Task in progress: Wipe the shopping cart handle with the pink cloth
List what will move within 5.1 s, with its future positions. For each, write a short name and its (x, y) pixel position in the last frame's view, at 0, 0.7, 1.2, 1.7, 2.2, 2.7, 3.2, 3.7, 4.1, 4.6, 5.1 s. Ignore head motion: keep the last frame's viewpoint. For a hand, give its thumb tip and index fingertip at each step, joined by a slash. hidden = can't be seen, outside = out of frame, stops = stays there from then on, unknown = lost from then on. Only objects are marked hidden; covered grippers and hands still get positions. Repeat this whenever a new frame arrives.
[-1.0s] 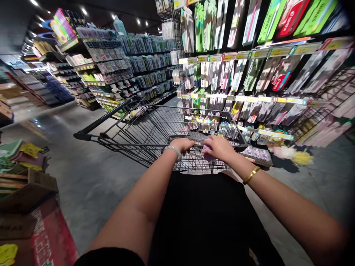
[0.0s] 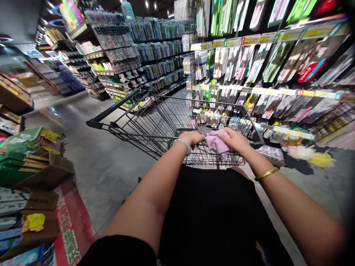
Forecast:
pink cloth: (217, 141) (218, 141) (224, 146) (237, 148) (237, 148) (223, 155) (216, 159) (216, 159) (220, 160) (218, 159) (220, 156)
black wire shopping cart: (180, 129) (179, 128) (177, 128) (175, 127) (172, 127) (176, 131) (176, 129) (176, 133) (177, 132) (176, 132) (169, 131)
left hand: (205, 136)/(198, 145) (204, 136)/(197, 146) (203, 136)/(196, 146) (198, 137)/(192, 146) (192, 140)/(187, 148) (221, 143)/(211, 146) (221, 141)/(211, 147) (217, 142)/(210, 146) (214, 141)/(207, 146) (205, 142)/(200, 148) (198, 143)/(195, 149)
right hand: (216, 136)/(218, 134) (224, 147)/(219, 141) (231, 145)/(225, 138) (242, 147)/(236, 140) (242, 146)/(239, 139) (227, 164)/(219, 162) (217, 165)/(209, 168) (219, 167)/(213, 167) (224, 166)/(218, 165) (225, 165)/(216, 165) (226, 161)/(220, 159)

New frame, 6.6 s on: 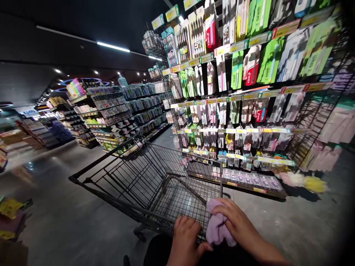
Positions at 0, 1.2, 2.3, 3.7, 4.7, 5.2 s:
pink cloth: (218, 224) (189, 201) (198, 217) (200, 220) (206, 192) (204, 186)
black wire shopping cart: (162, 188) (161, 180) (160, 190) (157, 190) (160, 191) (160, 186)
left hand: (213, 244)/(200, 236) (198, 225)/(190, 213) (194, 240)/(192, 238) (190, 249)/(192, 247) (201, 233)/(199, 229) (200, 223)/(196, 219)
right hand: (230, 220)/(214, 212) (193, 204)/(185, 199) (208, 222)/(197, 223) (210, 226)/(198, 224) (214, 200)/(204, 200) (209, 189)/(203, 189)

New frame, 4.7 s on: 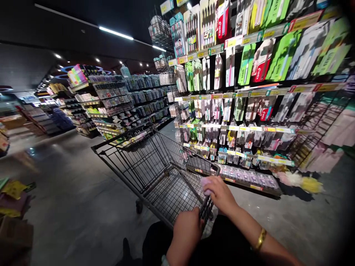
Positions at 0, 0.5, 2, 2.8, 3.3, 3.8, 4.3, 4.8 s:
pink cloth: (206, 185) (204, 179) (180, 187) (167, 208) (173, 210) (181, 205) (188, 205) (205, 184)
black wire shopping cart: (161, 181) (162, 176) (158, 175) (159, 172) (163, 171) (160, 170) (159, 174) (161, 176)
left hand: (200, 221)/(197, 217) (199, 212)/(195, 209) (160, 211)/(155, 210) (162, 202)/(159, 209) (163, 204)/(160, 208) (164, 201)/(161, 210) (166, 203)/(162, 212) (167, 207)/(163, 217)
right hand: (214, 192)/(204, 191) (209, 182)/(203, 181) (191, 191)/(181, 189) (174, 216)/(163, 218) (175, 219)/(166, 215) (186, 207)/(180, 201) (194, 200)/(188, 196) (208, 187)/(207, 179)

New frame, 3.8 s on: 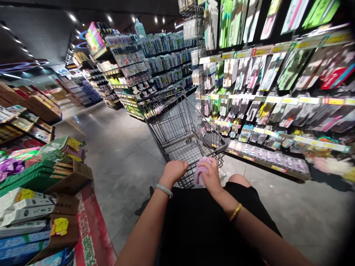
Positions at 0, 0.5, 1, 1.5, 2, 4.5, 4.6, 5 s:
pink cloth: (202, 168) (209, 169) (227, 154) (228, 165) (227, 170) hidden hidden (261, 195)
black wire shopping cart: (182, 137) (182, 140) (182, 142) (184, 144) (186, 143) (190, 145) (189, 146) (185, 148)
left hand: (186, 163)/(182, 169) (187, 165)/(183, 171) (188, 168)/(184, 175) (195, 172)/(191, 180) (195, 171)/(191, 179) (257, 192)/(238, 183) (261, 192)/(237, 183) (271, 189)/(241, 181)
right hand: (206, 170)/(200, 165) (216, 166)/(209, 161) (231, 157)/(230, 150) (233, 164)/(235, 158) (230, 163)/(232, 162) unknown

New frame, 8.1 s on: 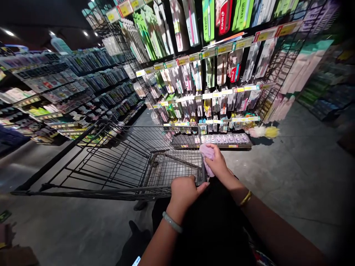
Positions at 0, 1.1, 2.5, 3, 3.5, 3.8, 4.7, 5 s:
pink cloth: (207, 157) (198, 171) (193, 185) (189, 187) (184, 189) (192, 186) (184, 166) (186, 162)
black wire shopping cart: (133, 164) (136, 172) (130, 175) (134, 173) (132, 173) (131, 168) (130, 165) (130, 164)
left hand: (207, 184)/(192, 185) (208, 188)/(193, 187) (158, 224)/(181, 221) unknown
right hand: (207, 160)/(206, 148) (200, 165)/(196, 169) (195, 183)/(192, 186) (188, 185)/(182, 190) (193, 193)/(181, 191) (183, 188)/(171, 185) (187, 168)/(182, 163) (190, 163)/(185, 158)

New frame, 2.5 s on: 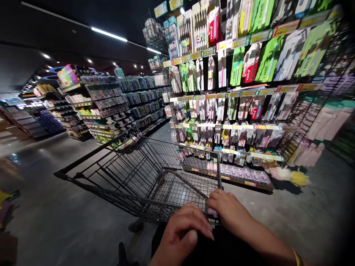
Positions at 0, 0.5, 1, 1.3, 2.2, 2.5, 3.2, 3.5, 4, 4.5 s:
pink cloth: (212, 211) (207, 213) (202, 214) (211, 212) (203, 189) (204, 184) (204, 177) (205, 178) (207, 177) (209, 175)
black wire shopping cart: (154, 183) (157, 182) (155, 181) (155, 177) (154, 173) (153, 173) (148, 175) (148, 177) (149, 178) (152, 177)
right hand: (214, 210)/(211, 213) (208, 210)/(201, 214) (212, 221)/(199, 214) (201, 212)/(189, 205) (206, 192)/(201, 184) (210, 187)/(204, 180) (207, 179)/(203, 174) (205, 178)/(204, 177) (207, 182)/(207, 184) (210, 181)/(208, 182)

